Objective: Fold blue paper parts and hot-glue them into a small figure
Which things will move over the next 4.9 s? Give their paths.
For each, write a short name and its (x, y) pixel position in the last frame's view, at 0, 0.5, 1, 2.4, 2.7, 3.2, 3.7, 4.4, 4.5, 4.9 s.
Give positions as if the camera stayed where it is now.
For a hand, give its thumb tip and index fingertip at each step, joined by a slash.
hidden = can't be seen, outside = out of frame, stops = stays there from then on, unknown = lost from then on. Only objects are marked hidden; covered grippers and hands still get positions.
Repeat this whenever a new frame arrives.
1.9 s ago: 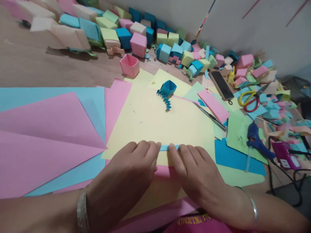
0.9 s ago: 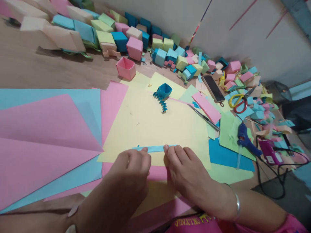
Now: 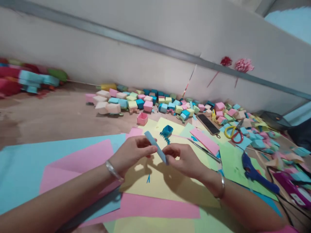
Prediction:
light blue paper strip: (156, 148) (152, 156) (157, 159) (158, 150) (159, 151) (160, 146) (160, 146) (156, 143) stops
metal craft knife: (205, 151) (205, 151) (205, 151) (205, 151) (205, 151) (205, 151) (205, 151) (205, 151) (203, 150) (193, 144)
left hand: (159, 147)/(156, 146) (158, 147)/(153, 155) (157, 146)/(156, 147) (154, 152)/(160, 152) (156, 152)/(156, 152) (156, 148)/(156, 147) (156, 148)/(156, 148) (157, 147)/(157, 144) stops
right hand: (169, 157)/(162, 158) (160, 157)/(154, 154) (165, 163)/(159, 166) (163, 152)/(167, 158) (161, 153)/(165, 157) (163, 151)/(162, 145) (164, 148)/(164, 150) (178, 146)/(175, 138) (195, 144)/(192, 143) (199, 148)/(193, 147)

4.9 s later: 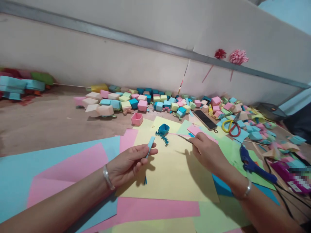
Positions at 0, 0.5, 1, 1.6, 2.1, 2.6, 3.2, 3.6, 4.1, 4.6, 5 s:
light blue paper strip: (151, 145) (151, 148) (152, 150) (159, 156) (163, 157) (164, 160) (162, 157) (157, 150) (166, 165) (156, 158) (157, 147)
metal craft knife: (190, 142) (170, 154) (171, 156) (167, 158) (169, 156) (170, 158) (168, 157) (214, 140) (209, 138) stops
left hand: (151, 149)/(153, 146) (151, 152)/(155, 149) (150, 153)/(156, 151) (159, 160)/(161, 166) (159, 162)/(165, 165) (160, 166)/(167, 168) (159, 161)/(163, 164) (154, 155)/(156, 157) (160, 168)/(165, 170) (155, 160)/(157, 166) (154, 152)/(155, 158)
right hand: (196, 146)/(190, 145) (177, 162)/(169, 163) (178, 163)/(170, 165) (170, 160)/(167, 165) (174, 161)/(168, 163) (172, 159)/(165, 162) (169, 159)/(163, 160) (195, 133)/(193, 135) (171, 164)/(176, 172) (160, 156)/(164, 163) (159, 149)/(161, 153)

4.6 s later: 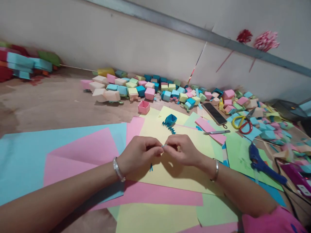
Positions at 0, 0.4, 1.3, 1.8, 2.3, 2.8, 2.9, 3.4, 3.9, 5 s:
light blue paper strip: (162, 148) (163, 137) (160, 146) (160, 148) (162, 149) (163, 150) (162, 150) (161, 153) stops
left hand: (161, 149)/(162, 156) (160, 142)/(160, 148) (164, 151)/(158, 152) (164, 148)/(158, 147) (163, 149)/(160, 144) (164, 149)/(160, 147) (164, 148)/(161, 146) (163, 154)/(158, 149) (162, 155)/(158, 150) (163, 153)/(160, 148)
right hand: (166, 146)/(170, 153) (166, 139)/(167, 143) (163, 147)/(160, 147) (162, 148)/(162, 144) (162, 147)/(164, 143) (165, 150)/(165, 147) (165, 149)/(165, 146) (164, 153)/(165, 150) (166, 152)/(163, 153) (163, 151)/(163, 149)

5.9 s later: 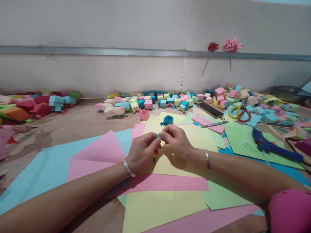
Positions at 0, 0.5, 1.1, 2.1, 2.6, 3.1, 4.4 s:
left hand: (161, 140)/(161, 144) (162, 145)/(161, 147) (160, 143)/(157, 150) (157, 138)/(156, 141) (157, 140)/(156, 142) (157, 140)/(158, 141) (153, 142)/(159, 143)
right hand: (163, 134)/(164, 138) (164, 137)/(167, 142) (162, 138)/(164, 141) (162, 138)/(161, 142) (164, 140)/(165, 146) (164, 140)/(166, 147) (164, 140)/(162, 147)

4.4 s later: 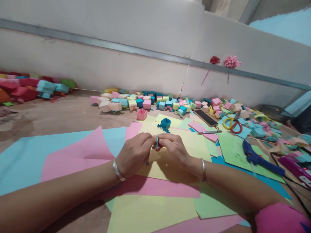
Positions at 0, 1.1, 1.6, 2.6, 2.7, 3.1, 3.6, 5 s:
light blue paper strip: (157, 142) (157, 135) (157, 139) (157, 142) (156, 140) (157, 137) (157, 138) (155, 143)
left hand: (150, 143)/(156, 145) (153, 137)/(156, 136) (160, 141)/(156, 138) (159, 143)/(157, 142) (158, 141)/(157, 139) (158, 142)/(155, 139) (157, 140)/(156, 143) (155, 144)/(156, 149)
right hand: (161, 142)/(159, 150) (161, 136)/(155, 132) (162, 138)/(157, 137) (159, 145)/(158, 142) (159, 143)/(158, 141) (159, 137)/(158, 137) (161, 138)/(161, 140) (157, 144)/(155, 149)

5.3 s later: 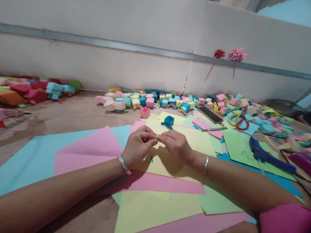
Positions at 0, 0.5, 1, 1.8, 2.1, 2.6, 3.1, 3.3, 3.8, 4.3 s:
left hand: (159, 140)/(160, 144) (159, 139)/(156, 144) (161, 141)/(162, 138) (160, 133)/(156, 126) (162, 137)/(159, 138) (159, 140)/(159, 142) (159, 141)/(159, 144) (158, 142)/(159, 144) (158, 140)/(157, 142) (157, 137)/(158, 137)
right hand: (162, 140)/(157, 142) (159, 143)/(153, 142) (162, 135)/(161, 134) (159, 141)/(161, 139) (158, 142)/(159, 142) (166, 137)/(163, 139) (165, 138)/(164, 144) (165, 139)/(164, 146) (162, 139)/(160, 142) (160, 145)/(154, 137)

